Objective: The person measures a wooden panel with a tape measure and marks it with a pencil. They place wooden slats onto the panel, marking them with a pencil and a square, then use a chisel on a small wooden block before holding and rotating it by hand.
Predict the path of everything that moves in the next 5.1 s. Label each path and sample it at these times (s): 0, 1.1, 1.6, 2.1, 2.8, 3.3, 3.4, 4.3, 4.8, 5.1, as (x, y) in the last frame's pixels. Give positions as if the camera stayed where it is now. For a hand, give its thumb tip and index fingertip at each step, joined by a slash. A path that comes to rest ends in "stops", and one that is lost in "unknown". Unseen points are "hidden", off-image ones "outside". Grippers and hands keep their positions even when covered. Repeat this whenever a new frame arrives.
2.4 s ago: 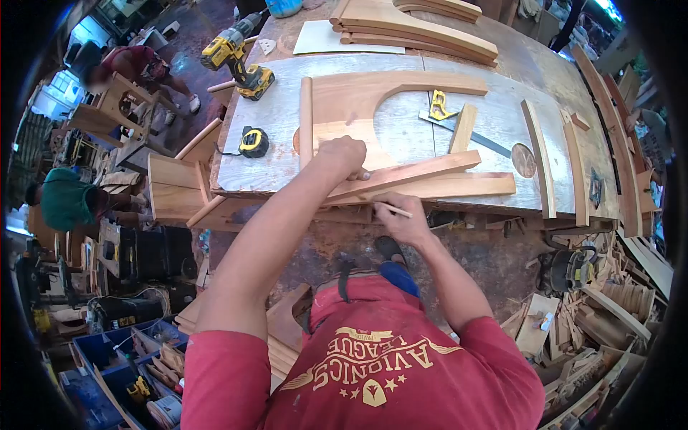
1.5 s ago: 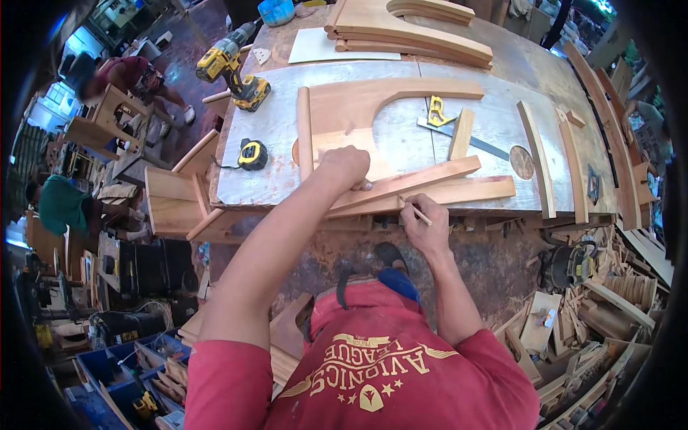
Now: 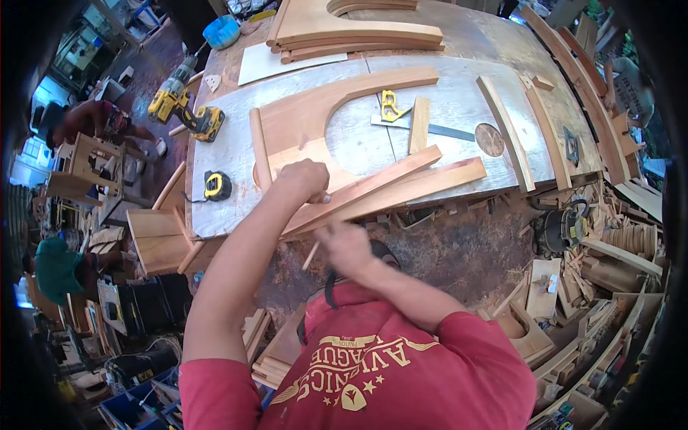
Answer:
pencil: (312, 255) hidden hidden (117, 210) (190, 220) (205, 238) (205, 237) (199, 238) (177, 221) hidden
small wooden block with angled ends: (419, 126) (422, 95) (147, 186) (121, 222) (191, 228) (205, 244) (204, 244) (198, 243) (176, 232) (162, 248)
left hand: (325, 203)/(320, 189) (243, 280)/(226, 277) (169, 301)/(157, 301) (131, 290)/(125, 292) (140, 238)/(132, 239) (142, 239)/(137, 239) (143, 240)/(138, 239) (142, 240)/(137, 239) (140, 239)/(133, 238) (141, 251)/(134, 231)
right hand: (321, 243)/(321, 234) (418, 94)/(435, 74) (161, 190)/(150, 165) (119, 222)/(124, 217) (191, 229)/(196, 226) (204, 246)/(211, 242) (203, 245)/(211, 242) (199, 244)/(205, 239) (175, 230)/(182, 233) (158, 239)/(164, 244)

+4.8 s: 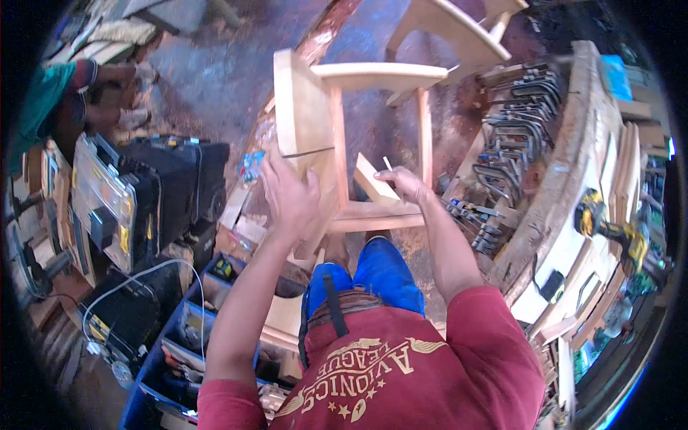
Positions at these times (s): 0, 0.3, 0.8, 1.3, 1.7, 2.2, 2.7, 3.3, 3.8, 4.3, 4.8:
pencil: (388, 166) hidden hidden hidden (570, 299) stops
small wooden block with angled ends: (375, 182) (401, 256) (468, 332) (497, 372) (501, 389) (528, 377) (555, 350) (544, 357) (539, 365) (538, 380) (529, 389)
left hand: (309, 170)/(276, 146) (394, 282)/(417, 242) (471, 342)/(466, 326) (503, 373)/(498, 364) (508, 390)/(503, 382) (528, 380)/(531, 371) (553, 354)/(554, 348) (545, 359)/(543, 355) (539, 368)/(537, 362) (540, 382)/(540, 375) (532, 393)/(526, 386)
right hand: (376, 177)/(375, 182) (402, 236)/(390, 235) (581, 331)/(580, 320) (599, 322)/(605, 316) outside (565, 400)/(568, 401) (577, 344)/(577, 343) (574, 340)/(576, 338) (551, 363)/(552, 362) (548, 381)/(549, 380) (529, 390)/(529, 385)

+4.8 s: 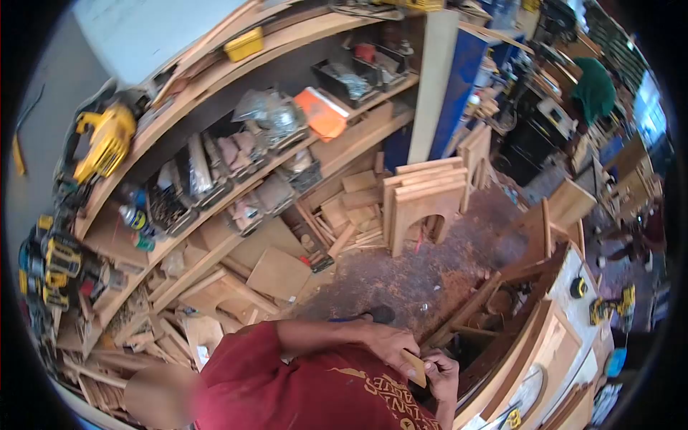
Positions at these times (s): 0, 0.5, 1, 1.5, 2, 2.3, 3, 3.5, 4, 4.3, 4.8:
small wooden block with angled ends: (413, 368) (353, 315) (287, 268) (291, 270) (390, 313) (458, 362) (481, 390) outside outside outside hidden
chisel with wooden handle: hidden hidden hidden hidden (467, 410) outside outside outside outside outside outside
left hand: (410, 376)/(403, 363) (356, 330)/(363, 312) (287, 285)/(296, 269) (288, 287)/(300, 270) (383, 322)/(394, 311) (461, 366)/(471, 356) (469, 395)/(484, 385) outside outside outside outside
right hand: (423, 362)/(421, 364) (366, 266)/(368, 257) (239, 181)/(242, 163) (261, 196)/(267, 166) (447, 403)/(444, 405) outside outside outside outside outside outside

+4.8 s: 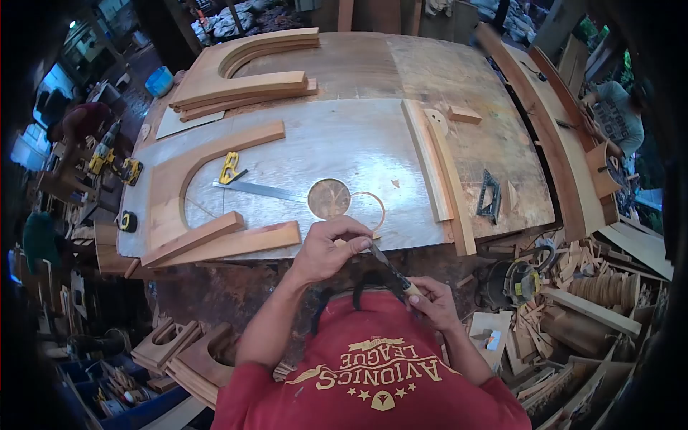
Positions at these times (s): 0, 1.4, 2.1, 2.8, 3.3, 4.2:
small wooden block with angled ends: hidden (320, 266) (320, 266) (320, 266) (320, 266) (357, 237)
chisel with wooden handle: (394, 274) (340, 311) (323, 304) (319, 309) (342, 277) (431, 234)
left hand: (368, 244)/(368, 235) (287, 329)/(291, 325) (270, 303)/(276, 299) (266, 288)/(274, 291) (295, 276)/(300, 265) (351, 246)/(351, 226)
right hand: (410, 298)/(405, 281) (375, 296)/(357, 294) (363, 297)/(344, 307) (352, 305)/(333, 333) (365, 282)/(343, 309) (432, 261)/(432, 241)

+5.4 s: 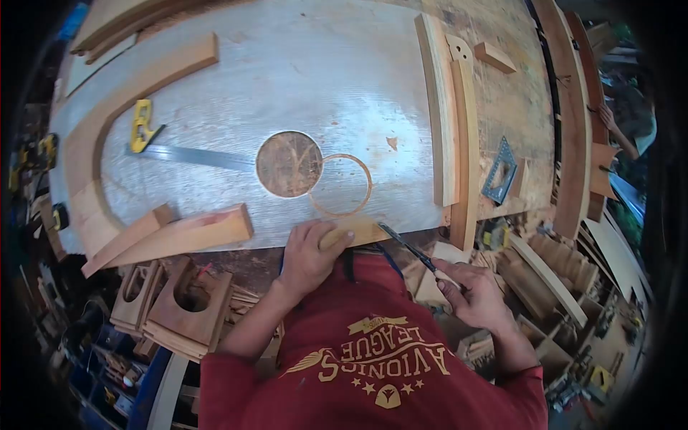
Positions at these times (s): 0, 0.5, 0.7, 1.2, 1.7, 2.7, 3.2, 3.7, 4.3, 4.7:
chisel with wooden handle: (419, 256) (424, 252) (425, 251) (408, 244) (397, 227) (433, 245) (419, 244) (417, 244) (409, 237) (397, 225)
left hand: (336, 248)/(352, 233) (344, 249)/(355, 231) (346, 251)/(355, 232) (343, 252)/(355, 231) (344, 249)/(353, 229) (367, 235)/(357, 228) (372, 236)/(366, 230) stops
right hand: (444, 285)/(437, 262) (447, 279)/(442, 261) (448, 277)/(442, 257) (430, 269)/(428, 252) (415, 238)/(413, 230) (463, 270)/(448, 244) (450, 273)/(436, 248) (447, 276)/(438, 246) (437, 268)/(424, 237) (427, 253)/(413, 223)

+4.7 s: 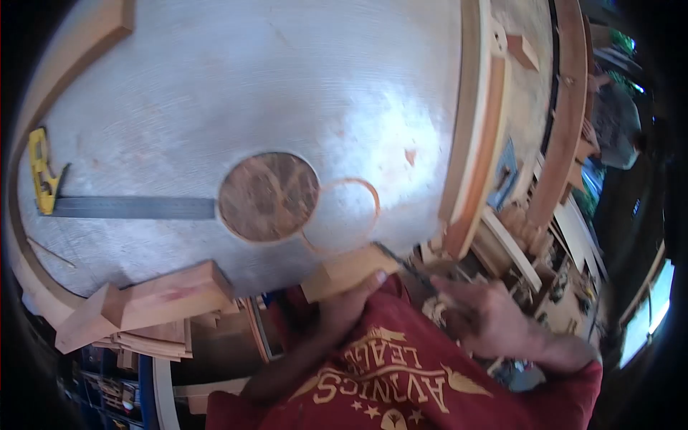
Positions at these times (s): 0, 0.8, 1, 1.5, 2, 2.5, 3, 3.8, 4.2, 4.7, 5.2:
small wooden block with angled ends: (347, 272) (345, 272) (346, 272) (345, 270) (350, 272) (380, 309) (442, 366) (422, 372) (404, 359) (439, 331) (391, 263)
chisel with wooden handle: (421, 278) (435, 292) (437, 294) (434, 295) (441, 280) (483, 250) (475, 349) (453, 382) (427, 359) (484, 278) (448, 247)
left hand: (378, 272)/(367, 257) (381, 275)/(369, 256) (380, 274)/(365, 256) (378, 274)/(362, 259) (377, 278)/(367, 262) (376, 309)/(384, 283) (426, 372)/(444, 344) (411, 365)/(423, 337) (390, 357)/(407, 335) (439, 352)/(411, 354) (382, 285)/(374, 259)
right hand: (456, 316)/(442, 281) (464, 328)/(452, 295) (466, 328)/(453, 297) (462, 329)/(450, 297) (460, 303)/(453, 274) (464, 300)/(465, 280) (461, 368)/(447, 359) (420, 383)/(440, 393) (407, 365)/(418, 372) (435, 331)/(441, 306) (443, 281)/(445, 251)

